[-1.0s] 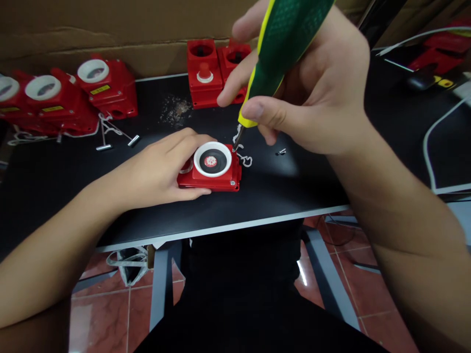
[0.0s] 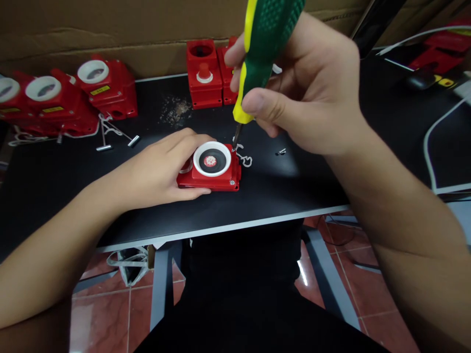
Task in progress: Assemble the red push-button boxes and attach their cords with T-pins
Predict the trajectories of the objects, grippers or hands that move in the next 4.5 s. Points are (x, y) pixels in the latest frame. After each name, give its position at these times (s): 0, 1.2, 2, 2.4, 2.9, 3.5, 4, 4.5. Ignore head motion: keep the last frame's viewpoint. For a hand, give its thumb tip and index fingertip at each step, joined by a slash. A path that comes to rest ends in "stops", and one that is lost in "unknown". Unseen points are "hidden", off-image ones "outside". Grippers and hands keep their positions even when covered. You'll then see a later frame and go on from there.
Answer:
green and yellow screwdriver: (261, 59) (273, 57) (264, 58) (259, 61) (267, 59) (257, 56) (266, 60) (260, 60)
right hand: (226, 109)/(227, 74) (254, 113)/(238, 54) (217, 135)/(260, 88) (240, 122)/(225, 84) (223, 128)/(248, 79) (239, 110)/(221, 60) (217, 128)/(259, 85) (237, 115)/(219, 54)

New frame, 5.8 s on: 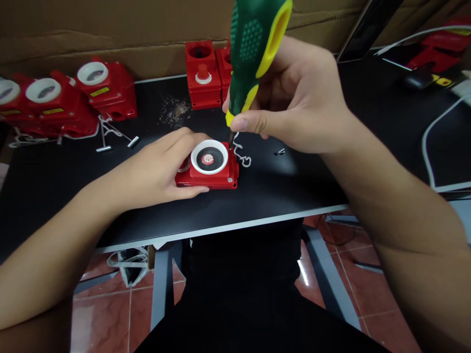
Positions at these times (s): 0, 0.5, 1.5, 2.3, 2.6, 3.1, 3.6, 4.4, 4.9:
green and yellow screwdriver: (249, 69) (250, 66) (253, 61) (249, 63) (246, 69) (240, 69) (244, 66) (254, 64) (251, 57)

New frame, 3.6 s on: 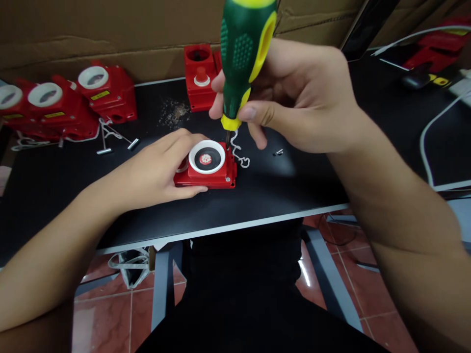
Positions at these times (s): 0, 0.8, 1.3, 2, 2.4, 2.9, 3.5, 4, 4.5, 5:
green and yellow screwdriver: (240, 71) (250, 68) (247, 61) (249, 69) (305, 57) (265, 137) (261, 117) (280, 84) (283, 131) (273, 138)
red push-button box: (205, 166) (205, 166) (205, 164) (206, 167) (206, 163) (195, 153) (199, 149) (198, 158) (197, 156) (200, 160)
left hand: (206, 186)/(214, 150) (207, 186)/(213, 149) (207, 185)/(214, 149) (206, 184)/(213, 149) (208, 183)/(211, 143) (187, 152)/(181, 108) (176, 142)/(188, 117) (203, 171)/(205, 136) (201, 165)/(204, 137) (204, 175)/(206, 142)
right hand: (229, 119)/(225, 108) (227, 116)/(223, 83) (211, 107)/(222, 86) (204, 125)/(239, 97) (247, 58)/(273, 85) (223, 145)/(240, 168) (217, 118)/(227, 135) (256, 108)/(282, 109) (275, 157)/(279, 145) (268, 152)/(277, 149)

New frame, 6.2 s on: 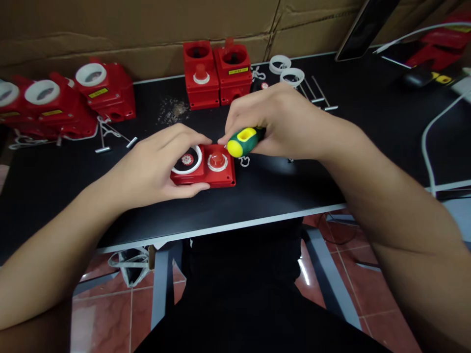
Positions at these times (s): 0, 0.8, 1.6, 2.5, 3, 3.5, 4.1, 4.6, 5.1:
green and yellow screwdriver: (247, 141) (296, 54) (258, 66) (250, 67) (253, 67) (267, 66) (244, 66) (233, 71) (241, 66)
small silver screw: (280, 150) (280, 150) (231, 151) stops
right hand: (234, 151)/(228, 156) (227, 87)/(247, 87) (202, 104)/(209, 84) (231, 116)/(206, 79) (215, 154)/(244, 116) (229, 128)/(211, 100) (227, 134)/(220, 118) (214, 145)/(226, 108) (218, 135)/(227, 115)

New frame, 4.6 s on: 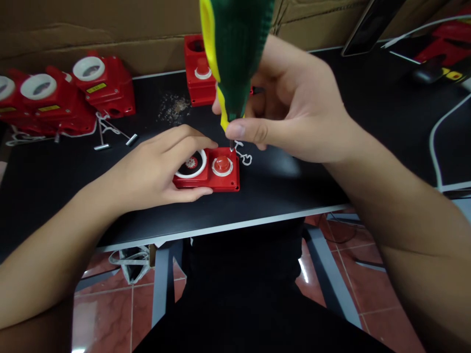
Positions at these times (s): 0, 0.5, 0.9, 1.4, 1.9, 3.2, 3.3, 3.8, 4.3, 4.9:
green and yellow screwdriver: (235, 65) (244, 60) (264, 59) (246, 59) (250, 55) (264, 58) (265, 57) (256, 54) stops
right hand: (215, 144)/(228, 105) (220, 133)/(228, 113) (219, 125)/(223, 84) (227, 130)/(228, 110) (219, 124)/(219, 102) (224, 111)/(230, 45) (234, 105)/(226, 40) (215, 120)/(245, 80) (224, 115)/(230, 78) (229, 116)/(228, 84)

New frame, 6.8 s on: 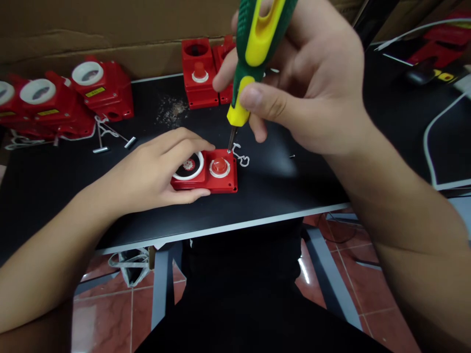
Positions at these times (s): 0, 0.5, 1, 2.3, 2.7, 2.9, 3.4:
right hand: (220, 112)/(247, 63) (227, 127)/(235, 104) (211, 140)/(248, 91) (222, 118)/(232, 71) (232, 120)/(228, 99) (218, 126)/(238, 96) (217, 140)/(244, 88)

